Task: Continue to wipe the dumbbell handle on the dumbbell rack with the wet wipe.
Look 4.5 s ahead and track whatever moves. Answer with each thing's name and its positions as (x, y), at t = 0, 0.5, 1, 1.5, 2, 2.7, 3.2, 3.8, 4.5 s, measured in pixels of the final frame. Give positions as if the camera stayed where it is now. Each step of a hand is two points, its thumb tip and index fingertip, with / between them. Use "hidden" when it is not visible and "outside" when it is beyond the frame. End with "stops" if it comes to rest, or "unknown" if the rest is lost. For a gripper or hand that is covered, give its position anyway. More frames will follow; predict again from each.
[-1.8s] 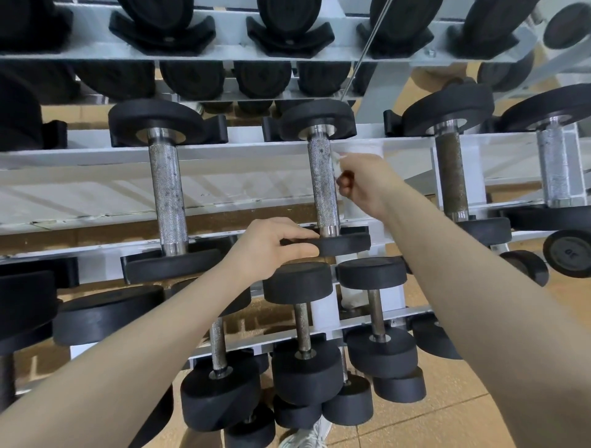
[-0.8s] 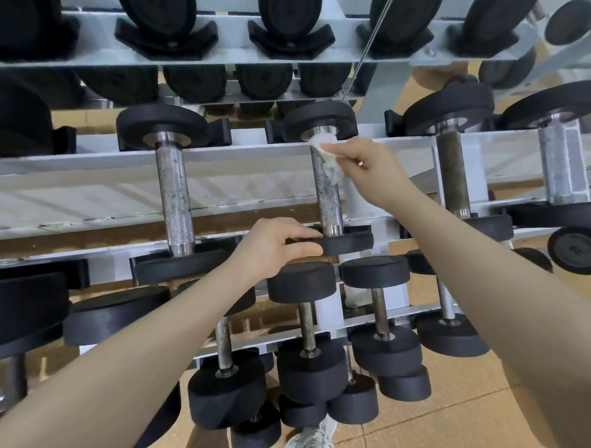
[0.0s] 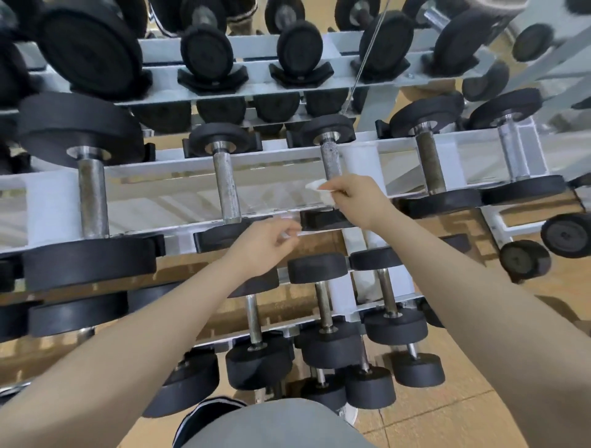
white wet wipe: (321, 190) (364, 242) (273, 210) (212, 173) (206, 156) (238, 182) (233, 170) (208, 174) (232, 217)
left hand: (296, 236)/(302, 225) (321, 291)/(321, 272) (228, 256)/(229, 231) (225, 233)/(227, 219) (220, 236)/(219, 227) stops
right hand: (338, 189)/(319, 183) (385, 241)/(360, 232) (280, 219)/(272, 209) (224, 173)/(215, 178) (212, 163)/(212, 170) (239, 184)/(234, 184) (227, 176)/(227, 176) (244, 187)/(227, 182) (237, 207)/(224, 217)

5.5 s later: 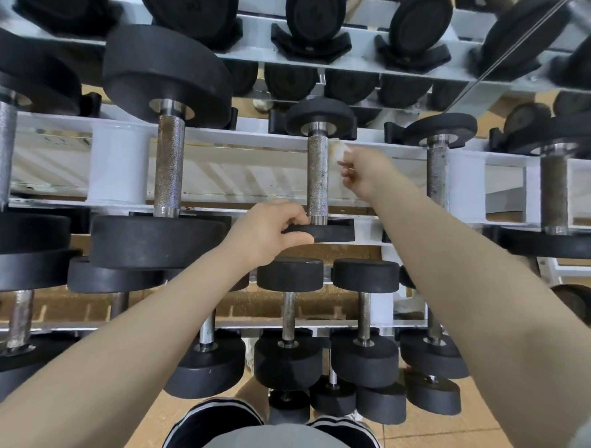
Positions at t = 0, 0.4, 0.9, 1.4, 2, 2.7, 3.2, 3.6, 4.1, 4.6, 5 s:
white wet wipe: (339, 152) (332, 195) (336, 203) (307, 142) (311, 185) (422, 255) outside outside outside outside outside
left hand: (311, 236)/(308, 227) (304, 237)/(300, 227) (304, 236)/(301, 223) (325, 233)/(320, 218) (323, 232)/(320, 213) (382, 273)/(389, 244) outside/(551, 432) outside outside outside outside
right hand: (344, 162)/(340, 160) (338, 193)/(331, 195) (347, 204)/(341, 215) (333, 151)/(305, 135) (330, 185)/(307, 187) (434, 265)/(416, 248) outside outside outside outside outside

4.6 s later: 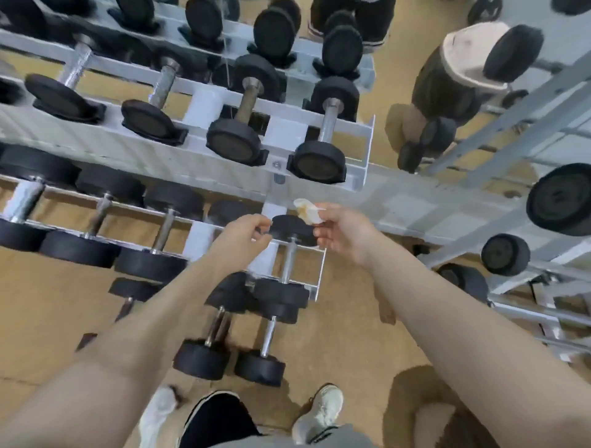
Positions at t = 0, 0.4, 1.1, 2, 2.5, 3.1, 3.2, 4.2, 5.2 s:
white wet wipe: (307, 211) (321, 157) (249, 97) (234, 122) (238, 124) (241, 122) (247, 102) (240, 108) (250, 87)
left hand: (268, 233)/(271, 218) (290, 190)/(273, 175) (257, 134)/(217, 119) (258, 130)/(214, 115) stops
right hand: (317, 215)/(308, 207) (330, 158)/(318, 156) (253, 94)/(246, 99) (254, 122)/(241, 122) (258, 124)/(235, 124) (270, 125)/(239, 117) (268, 105)/(241, 96) (253, 102)/(237, 105) (270, 97)/(245, 83)

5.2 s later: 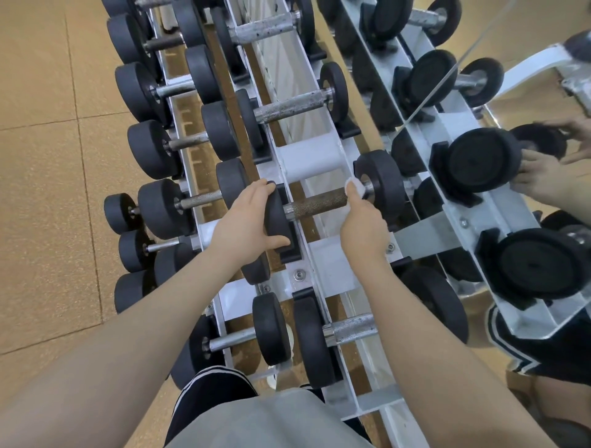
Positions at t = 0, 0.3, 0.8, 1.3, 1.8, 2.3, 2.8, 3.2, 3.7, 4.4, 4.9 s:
white wet wipe: (354, 187) (319, 199) (325, 231) (318, 211) (318, 218) (311, 223) (346, 211) (363, 205) (343, 210) (360, 205) (352, 222)
right hand: (362, 217)/(356, 177) (338, 224)/(319, 185) (328, 238)/(319, 232) (316, 214)/(317, 213) (308, 220)/(304, 215) (308, 224)/(307, 226) (339, 222)/(337, 217) (364, 214)/(353, 209) (338, 205)/(332, 207) (365, 209)/(354, 206) (350, 223)/(345, 220)

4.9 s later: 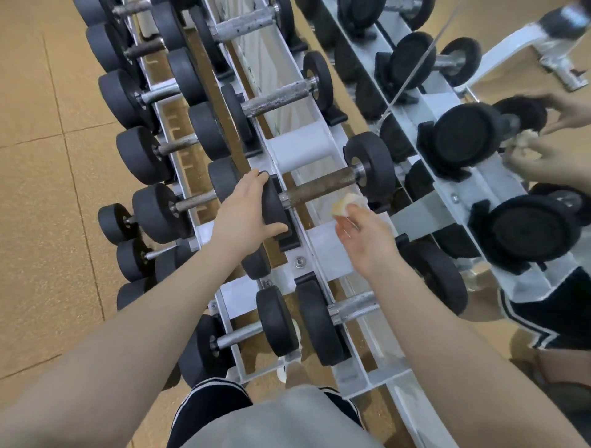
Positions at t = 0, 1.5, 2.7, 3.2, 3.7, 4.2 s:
white wet wipe: (347, 204) (337, 392) (327, 385) (352, 378) (352, 291) (347, 311)
left hand: (284, 221)/(264, 168) (302, 357)/(312, 374) (301, 376)/(309, 381) (308, 364)/(323, 400) (337, 339)/(324, 281) (337, 342)/(322, 282)
right hand: (345, 205)/(340, 203) (386, 358)/(376, 375) (350, 382)/(345, 375) (358, 379)/(370, 384) (366, 319)/(361, 309) (368, 309)/(338, 294)

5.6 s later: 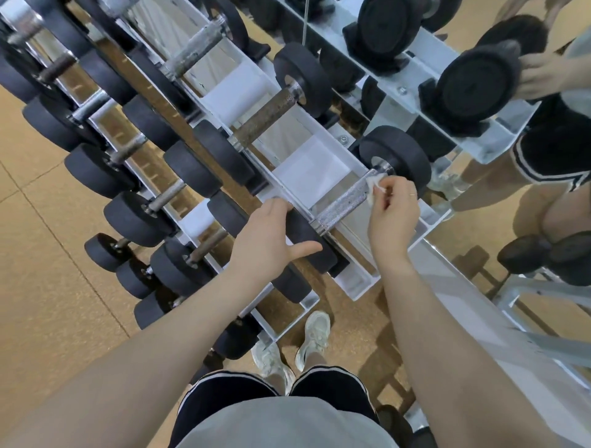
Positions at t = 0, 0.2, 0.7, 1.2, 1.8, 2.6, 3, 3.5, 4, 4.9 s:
white wet wipe: (373, 187) (343, 214) (377, 187) (378, 195) (368, 202) (350, 227) (369, 200) (374, 195) (356, 164) hidden
right hand: (383, 189)/(377, 187) (347, 224)/(342, 220) (376, 193)/(371, 187) (378, 197)/(378, 186) (364, 208)/(360, 194) (348, 242)/(340, 229) (366, 202)/(371, 196) (366, 200)/(369, 190) (379, 176)/(372, 166) (328, 221)/(313, 221)

